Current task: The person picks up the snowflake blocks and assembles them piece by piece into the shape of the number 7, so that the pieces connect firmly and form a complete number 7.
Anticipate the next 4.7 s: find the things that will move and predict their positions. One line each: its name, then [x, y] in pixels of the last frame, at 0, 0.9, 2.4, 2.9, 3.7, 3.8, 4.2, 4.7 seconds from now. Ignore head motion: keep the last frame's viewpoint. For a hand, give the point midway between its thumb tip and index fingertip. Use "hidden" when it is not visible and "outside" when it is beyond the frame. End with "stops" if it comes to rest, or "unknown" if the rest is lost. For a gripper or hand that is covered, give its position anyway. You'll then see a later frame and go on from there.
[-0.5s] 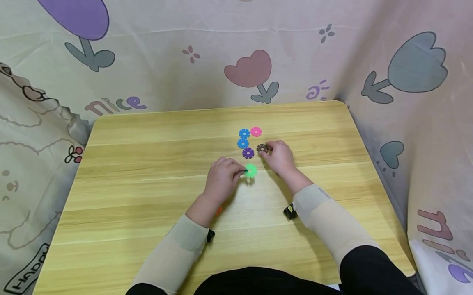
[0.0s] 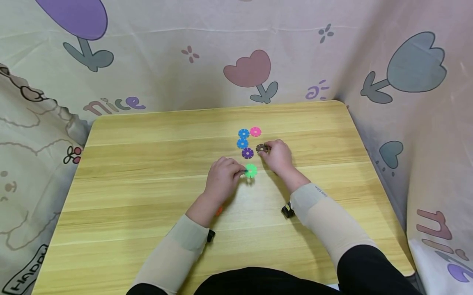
multicolored snowflake block chain: [245, 171] [244, 170] [241, 168] [242, 167] [238, 170] [238, 170] [206, 177] [202, 178]
brown snowflake block: [262, 148] [263, 152] [257, 165] [258, 166] [256, 168] [255, 168] [251, 169] [247, 169]
right hand: [257, 148] [262, 149] [258, 166] [258, 169] [256, 170] [254, 171] [250, 172] [252, 166]

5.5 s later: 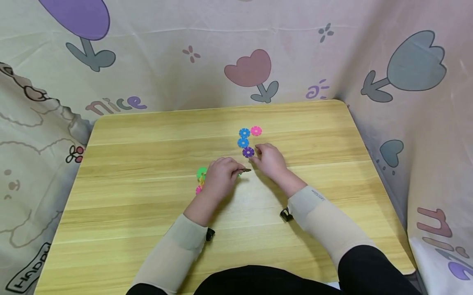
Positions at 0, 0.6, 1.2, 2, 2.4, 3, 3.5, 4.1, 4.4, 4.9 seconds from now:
purple snowflake block: [248, 152] [248, 152] [250, 151] [255, 152] [259, 159] [258, 164] stops
right hand: [249, 152] [245, 152] [246, 151] [252, 151] [258, 159] [256, 162] [255, 163] [254, 164] stops

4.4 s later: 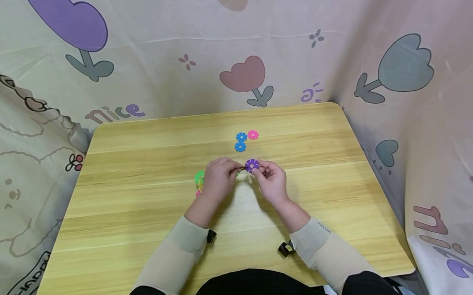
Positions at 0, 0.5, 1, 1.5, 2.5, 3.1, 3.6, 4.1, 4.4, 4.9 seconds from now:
multicolored snowflake block chain: [199, 179] [197, 175] [194, 174] [193, 175] [193, 176] stops
brown snowflake block: [242, 169] [241, 166] [240, 170] [239, 171] [237, 171] [236, 170] stops
purple snowflake block: [252, 166] [250, 165] [246, 168] [246, 170] [243, 170] [242, 169] stops
pink snowflake block: [253, 134] [253, 134] [253, 134] [253, 134] [254, 140] [253, 146] [251, 152] [252, 161] [251, 163] [251, 164]
right hand: [250, 167] [247, 168] [252, 162] [253, 138] [249, 139] [251, 144] [250, 154] [252, 162] [250, 165] [249, 168]

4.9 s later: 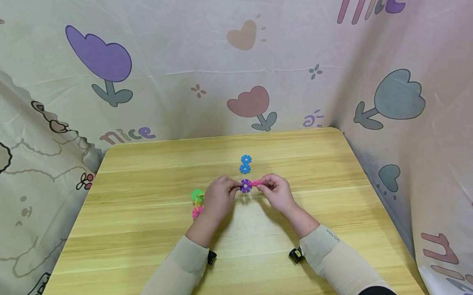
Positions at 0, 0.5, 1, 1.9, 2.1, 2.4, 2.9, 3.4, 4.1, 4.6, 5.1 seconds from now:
purple snowflake block: [245, 186] [247, 186] [247, 188] [243, 194] stops
pink snowflake block: [256, 183] [256, 184] [255, 187] [250, 189] [248, 190] stops
blue snowflake block: [245, 169] [245, 169] [245, 169] [245, 169] [245, 169] [245, 169] [246, 167] [247, 167] [253, 171] [259, 181] [255, 187]
right hand: [254, 186] [253, 188] [253, 191] [247, 191] [253, 182] [250, 171] [241, 168] [242, 167] [250, 168] [257, 180] [253, 185]

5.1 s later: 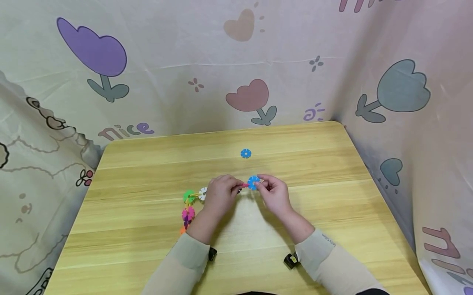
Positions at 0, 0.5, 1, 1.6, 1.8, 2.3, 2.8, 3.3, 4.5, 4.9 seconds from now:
blue snowflake block: [246, 153] [246, 153] [246, 153] [246, 153] [246, 153] [246, 153] [245, 153] [246, 153] [260, 164] [265, 170]
right hand: [252, 181] [252, 183] [251, 183] [258, 172] [262, 157] [245, 153] [242, 152] [242, 153] [259, 165] [265, 173]

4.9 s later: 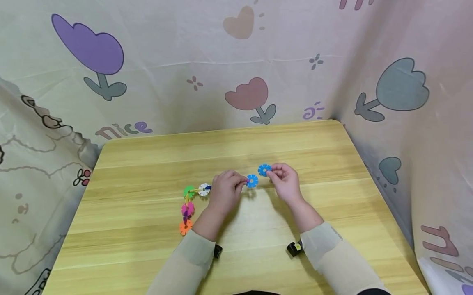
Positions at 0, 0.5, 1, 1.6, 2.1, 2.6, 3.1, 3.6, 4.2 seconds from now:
multicolored snowflake block chain: [204, 190] [204, 191] [204, 191] [201, 188] [200, 184] [222, 178] [227, 182] [224, 181] [231, 181]
green snowflake block: hidden hidden hidden hidden hidden [224, 180] [230, 183] [232, 185] [242, 191]
brown snowflake block: hidden hidden hidden hidden hidden [232, 178] [237, 183] [241, 189] [248, 195]
purple snowflake block: hidden hidden hidden hidden hidden [242, 179] [246, 184] [250, 192] hidden
pink snowflake block: [246, 181] [245, 180] [246, 181] [245, 181] [246, 185] [251, 179] [256, 187] [258, 197] hidden
blue snowflake block: [251, 181] [250, 180] [251, 181] [251, 181] [252, 185] [261, 180] [265, 189] hidden hidden
blue snowflake block: [265, 170] [263, 178] [263, 179] [262, 180] [263, 184] [272, 180] [275, 192] hidden hidden
left hand: [242, 182] [242, 182] [242, 182] [242, 182] [242, 185] [227, 180] [227, 183] [219, 181] [223, 180]
right hand: [264, 172] [263, 180] [261, 182] [258, 184] [255, 185] [264, 182] [258, 186] [252, 199] [247, 201]

